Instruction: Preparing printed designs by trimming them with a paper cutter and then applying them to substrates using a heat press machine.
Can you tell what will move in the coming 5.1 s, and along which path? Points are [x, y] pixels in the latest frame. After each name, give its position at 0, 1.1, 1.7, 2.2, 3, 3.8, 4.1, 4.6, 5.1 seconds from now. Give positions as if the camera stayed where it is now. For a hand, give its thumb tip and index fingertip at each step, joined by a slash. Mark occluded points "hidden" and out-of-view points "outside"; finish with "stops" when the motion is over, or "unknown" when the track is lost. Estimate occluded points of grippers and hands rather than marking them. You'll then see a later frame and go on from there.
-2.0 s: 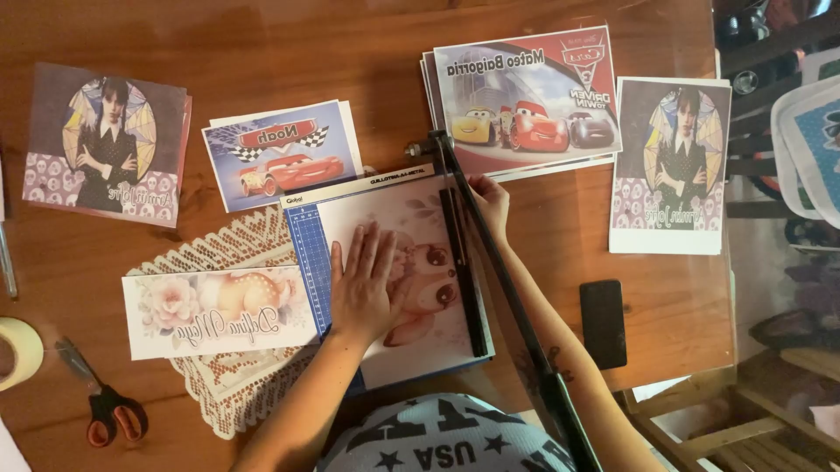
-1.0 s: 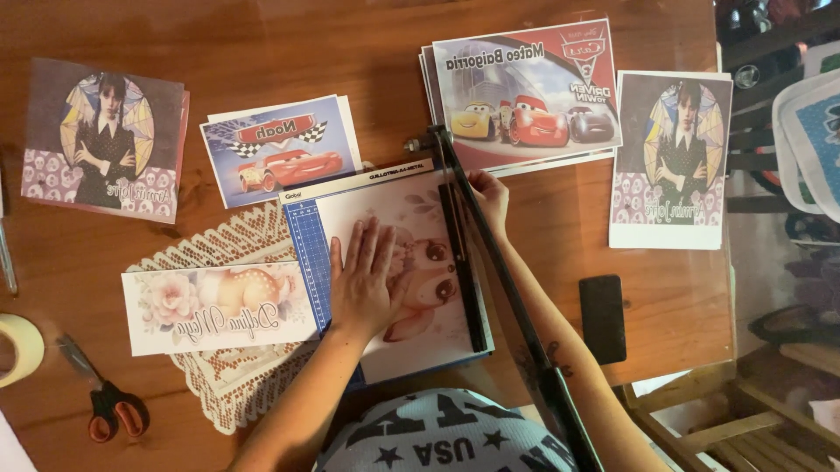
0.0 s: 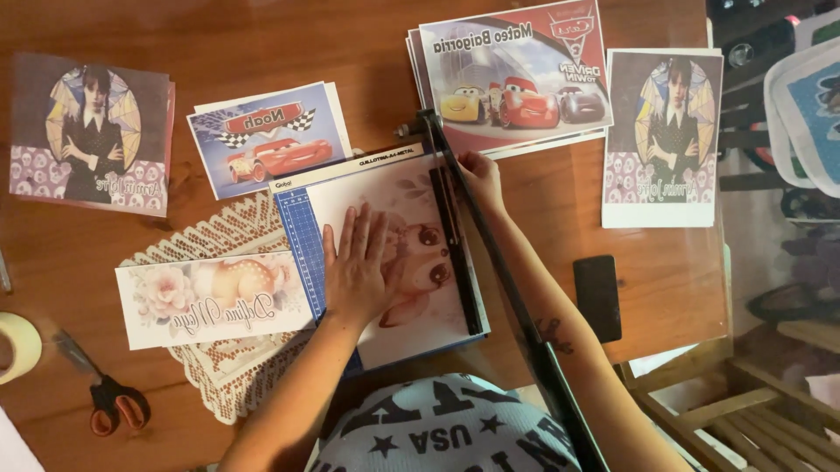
black paper cutter blade arm: [505, 281] [505, 281] [485, 278] [475, 267] [483, 291] [530, 345] [517, 275] stops
left hand: [402, 257]/[386, 214] [407, 263]/[390, 221] [410, 264]/[392, 221] [411, 263]/[395, 220] [410, 268]/[393, 226] [406, 269]/[389, 225] [408, 269]/[392, 226] [406, 272]/[385, 224] [239, 360]/[196, 342]
right hand: [449, 159]/[452, 168] [506, 322]/[518, 315] [524, 415]/[529, 353] [496, 386]/[507, 343] [543, 431]/[549, 406] outside/[555, 411] [501, 382]/[505, 358] [535, 433]/[524, 427] [475, 419]/[465, 408]

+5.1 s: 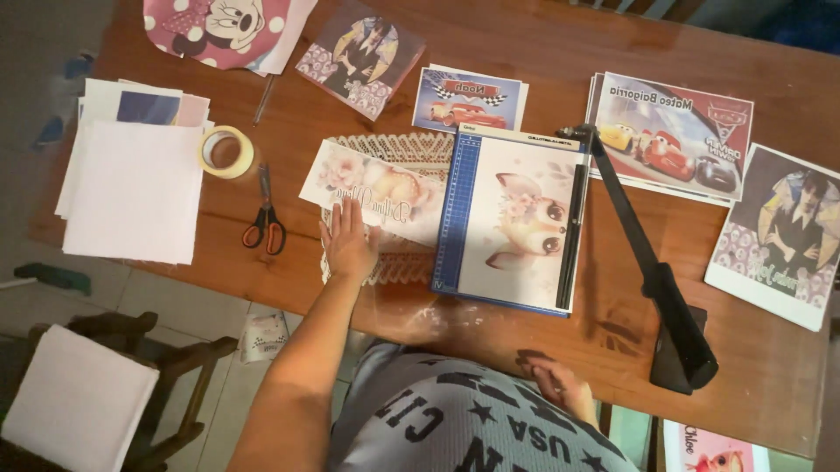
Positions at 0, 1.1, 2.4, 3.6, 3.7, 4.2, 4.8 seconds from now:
long floral name print with blue back: [371, 193] [307, 251] [322, 226] stops
roll of masking tape: [227, 152] [212, 139] [206, 184] [186, 265] [179, 261] [134, 200] [136, 185]
left hand: [376, 226]/[354, 200] [223, 171]/[214, 152] [210, 220]/[208, 206] [206, 317]/[204, 295] [192, 316]/[196, 293] [140, 256]/[159, 240] [145, 244]/[151, 224]
right hand: [536, 374]/[530, 362] [262, 276]/[270, 277] [264, 218]/[280, 210] [176, 314]/[181, 307] [170, 312]/[179, 305] [123, 250]/[128, 242] [121, 230]/[132, 227]

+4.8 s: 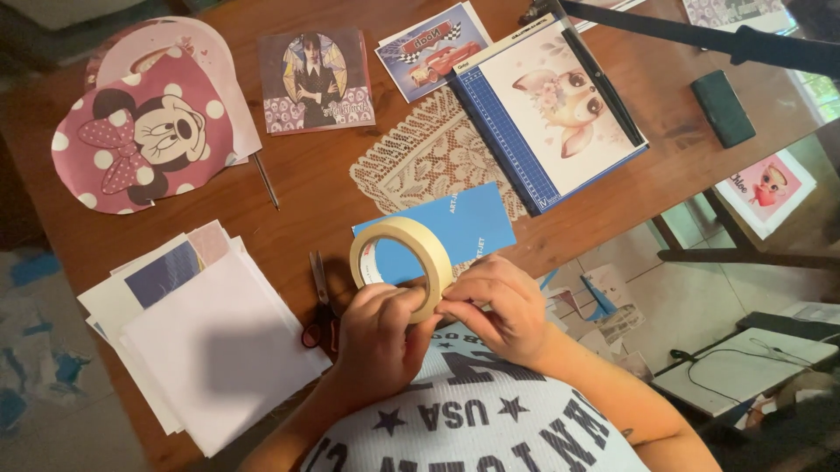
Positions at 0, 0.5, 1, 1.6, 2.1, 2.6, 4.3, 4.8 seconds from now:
roll of masking tape: [402, 269] [412, 274] [435, 295] [389, 268] hidden hidden hidden hidden
left hand: [433, 316]/[421, 297] [446, 316]/[431, 300] [447, 326]/[435, 317] [418, 293]/[399, 280] unknown
right hand: [441, 306]/[448, 296] [458, 300]/[460, 298] [466, 291]/[474, 288] [446, 274]/[453, 233] [529, 379]/[527, 374] outside outside outside

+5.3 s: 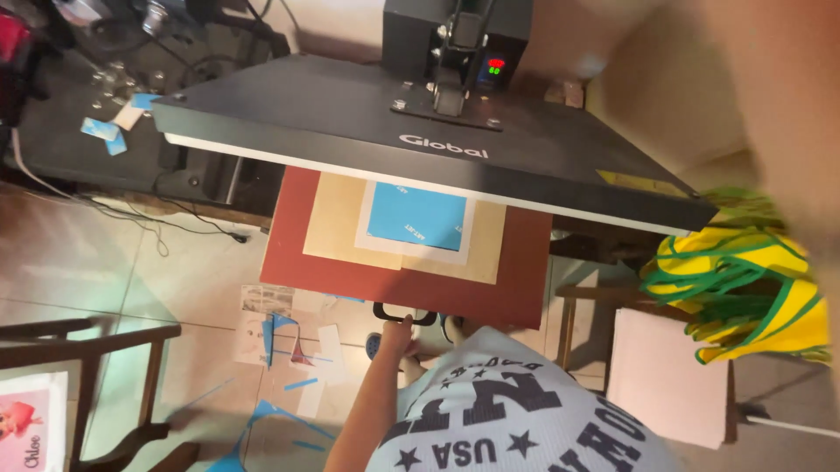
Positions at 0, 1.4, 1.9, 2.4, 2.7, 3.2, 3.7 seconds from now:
blue-backed transfer sheet: [416, 216] [468, 254] [575, 360] [526, 348] hidden hidden hidden
white fabric with green car picture: [412, 253] [412, 253] [421, 239] [420, 246] [412, 249] [416, 245] [352, 323]
left hand: [414, 316]/[410, 330] [390, 274]/[380, 264] [371, 241]/[359, 231] [384, 244]/[373, 244] [386, 289]/[378, 292] [392, 308]/[390, 307] [240, 433]/[244, 427]
right hand: [795, 317]/[771, 300] [523, 239]/[528, 223] [593, 395]/[595, 397] [558, 353]/[564, 353] [497, 275]/[504, 274] [473, 274]/[480, 263] [347, 296]/[348, 282]

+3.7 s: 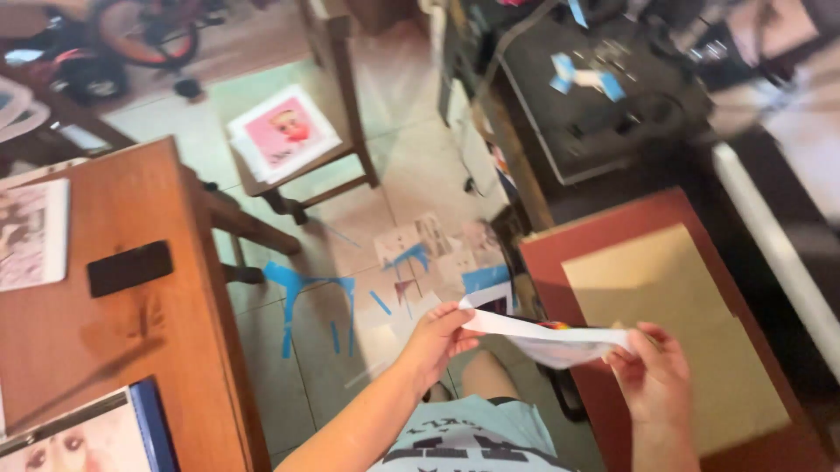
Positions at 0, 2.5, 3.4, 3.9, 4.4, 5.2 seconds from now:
white fabric with green car picture: [554, 340] [279, 141] stops
left hand: [473, 312]/[473, 311] [368, 406]/[389, 402] outside outside outside outside
right hand: [633, 336]/[643, 329] [109, 291]/[119, 248] [135, 304]/[122, 262] [138, 305]/[143, 291] [208, 279]/[212, 276] outside

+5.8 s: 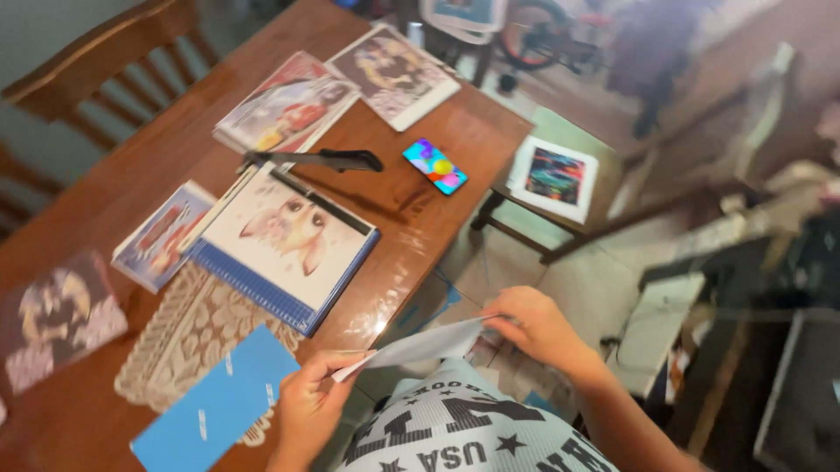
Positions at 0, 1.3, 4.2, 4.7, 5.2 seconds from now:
blank white fabric square: [413, 347] outside hidden hidden outside
square Wednesday Addams print with blue back: [55, 319] hidden [35, 303] [34, 293] [401, 402]
left hand: [356, 366]/[365, 358] outside [115, 306]/[99, 291] [44, 308]/[50, 295] [339, 401]/[346, 390]
right hand: [487, 322]/[483, 317] outside [437, 456]/[445, 451] [419, 458]/[427, 460] [428, 447]/[418, 419]

